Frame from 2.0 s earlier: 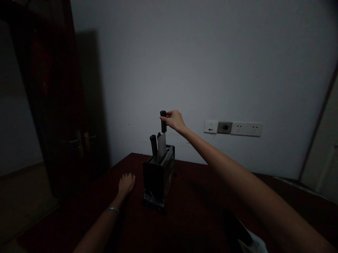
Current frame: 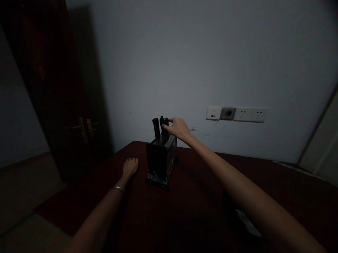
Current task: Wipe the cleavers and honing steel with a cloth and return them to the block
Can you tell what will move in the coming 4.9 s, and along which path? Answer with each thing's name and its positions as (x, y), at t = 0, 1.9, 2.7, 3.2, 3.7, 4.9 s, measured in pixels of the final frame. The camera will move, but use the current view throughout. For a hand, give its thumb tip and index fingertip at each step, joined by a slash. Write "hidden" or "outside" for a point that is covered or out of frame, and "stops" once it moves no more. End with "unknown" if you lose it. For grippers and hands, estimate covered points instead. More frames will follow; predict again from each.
black-handled honing steel: (162, 124) (162, 124) (161, 124) (163, 119) (163, 116) (216, 79)
right hand: (163, 125)/(166, 122) (191, 183)/(189, 176) (192, 182)/(189, 176) (193, 182)/(189, 176) (192, 182)/(189, 176) (215, 142)/(205, 141)

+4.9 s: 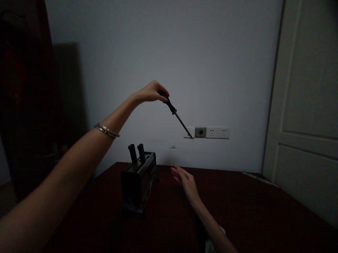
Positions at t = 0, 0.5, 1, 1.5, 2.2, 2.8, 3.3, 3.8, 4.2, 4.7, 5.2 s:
black-handled honing steel: (176, 115) (196, 164) (199, 175) (199, 174) (203, 189) (205, 188) (204, 188) (203, 190) (205, 190) (199, 177) (196, 177)
black and white cloth: (211, 242) (211, 242) (211, 242) (211, 242) (211, 242) (206, 220) (202, 206) (195, 181) (199, 190) (204, 205) (202, 202)
left hand: (167, 101)/(169, 98) (178, 161)/(179, 154) (186, 189)/(191, 181) (197, 232)/(205, 216) (194, 219)/(201, 218) outside/(220, 218) (204, 208)/(207, 214) (186, 173)/(187, 173) (186, 173)/(194, 178) (206, 198)/(208, 194) (200, 196)/(203, 187)
right hand: (178, 168)/(174, 166) (196, 165)/(180, 164) (197, 174)/(186, 175) (199, 183)/(192, 191) (206, 200)/(203, 216) (208, 199)/(208, 221) (207, 200)/(205, 219) (207, 200)/(203, 216) (209, 200)/(205, 215) (204, 202)/(205, 220) (203, 203)/(202, 220)

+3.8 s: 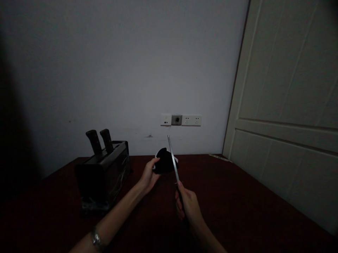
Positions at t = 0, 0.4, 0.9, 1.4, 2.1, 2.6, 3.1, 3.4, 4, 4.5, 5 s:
black-handled honing steel: (176, 174) (178, 173) (173, 162) (170, 163) (170, 165) (170, 167) (172, 170) (174, 168) (175, 180) stops
black and white cloth: (165, 161) (169, 170) (174, 185) (171, 182) (174, 181) (174, 184) (168, 186) (171, 186) (170, 163) (168, 147) hidden
left hand: (159, 159)/(161, 159) (159, 158)/(168, 162) (178, 180)/(180, 176) (172, 179)/(176, 170) (171, 182)/(178, 168) (174, 183)/(179, 174) (177, 184)/(181, 176) (180, 180)/(179, 171) (174, 159)/(169, 150) (169, 143)/(166, 138) unknown
right hand: (179, 182)/(175, 198) (180, 181)/(177, 197) (176, 185)/(177, 201) (175, 186)/(174, 202) (175, 186)/(173, 203) (174, 186)/(173, 203) (175, 187)/(173, 205) (176, 186)/(175, 204) (177, 185)/(173, 204) (174, 187)/(172, 207) (175, 189)/(171, 207)

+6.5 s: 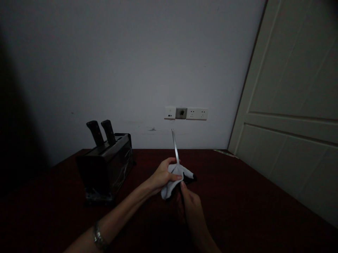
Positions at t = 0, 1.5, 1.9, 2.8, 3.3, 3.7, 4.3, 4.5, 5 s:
black-handled honing steel: (178, 162) (180, 174) (184, 170) (180, 171) (182, 172) (177, 175) (174, 179) (174, 180) (175, 183)
black and white cloth: (177, 177) (162, 151) (162, 172) (161, 170) (162, 170) (165, 174) (170, 174) (172, 175) (173, 177)
left hand: (182, 179)/(179, 162) (163, 147)/(163, 145) (162, 166)/(163, 164) (161, 164)/(164, 164) (161, 164)/(164, 163) (162, 165)/(166, 166) (163, 164)/(166, 168) (164, 167)/(166, 170) (174, 181)/(174, 176)
right hand: (181, 182)/(178, 201) (183, 184)/(178, 201) (186, 179)/(181, 193) (186, 177)/(180, 187) (187, 177)/(184, 190) (182, 181)/(177, 192) (178, 186)/(175, 197) stops

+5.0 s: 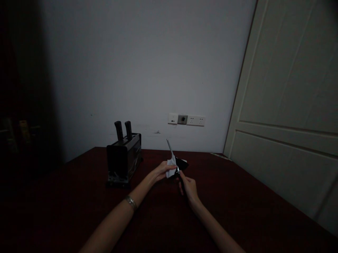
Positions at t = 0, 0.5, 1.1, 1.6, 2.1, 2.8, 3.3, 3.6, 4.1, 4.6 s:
black-handled honing steel: (178, 169) (177, 167) (179, 166) (182, 163) (185, 162) (182, 163) (178, 165) (177, 166) (184, 162) (181, 165)
black and white cloth: (176, 166) (176, 167) (179, 165) (182, 161) (184, 155) (178, 142) (175, 148) (174, 151) (171, 158) (176, 167)
left hand: (177, 168)/(177, 166) (178, 172)/(177, 169) (182, 167)/(179, 166) (185, 162)/(182, 162) (186, 156)/(183, 156) (176, 137)/(177, 138) unknown
right hand: (180, 171)/(177, 181) (180, 171)/(176, 181) (182, 170)/(178, 180) (185, 167)/(181, 178) (188, 165)/(184, 176) (186, 167)/(182, 179) (181, 169)/(178, 182) (181, 170)/(177, 182) (187, 166)/(183, 178) (185, 169)/(181, 180)

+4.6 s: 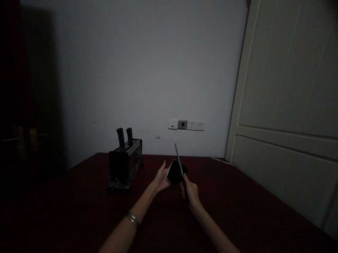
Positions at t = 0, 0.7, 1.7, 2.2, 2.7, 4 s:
black-handled honing steel: (181, 170) (175, 164) (179, 171) (178, 171) (181, 167) (169, 156)
black and white cloth: (176, 172) (177, 174) (175, 154) (172, 144) (163, 152) (165, 160)
left hand: (169, 162)/(177, 171) (180, 173)/(178, 173) (177, 155)/(176, 153) (169, 137)/(169, 137) (162, 149)/(164, 148) (165, 162)/(164, 162)
right hand: (184, 174)/(181, 185) (181, 175)/(178, 187) (182, 173)/(179, 186) (182, 174)/(178, 187) (185, 171)/(180, 182) (167, 172)/(167, 168)

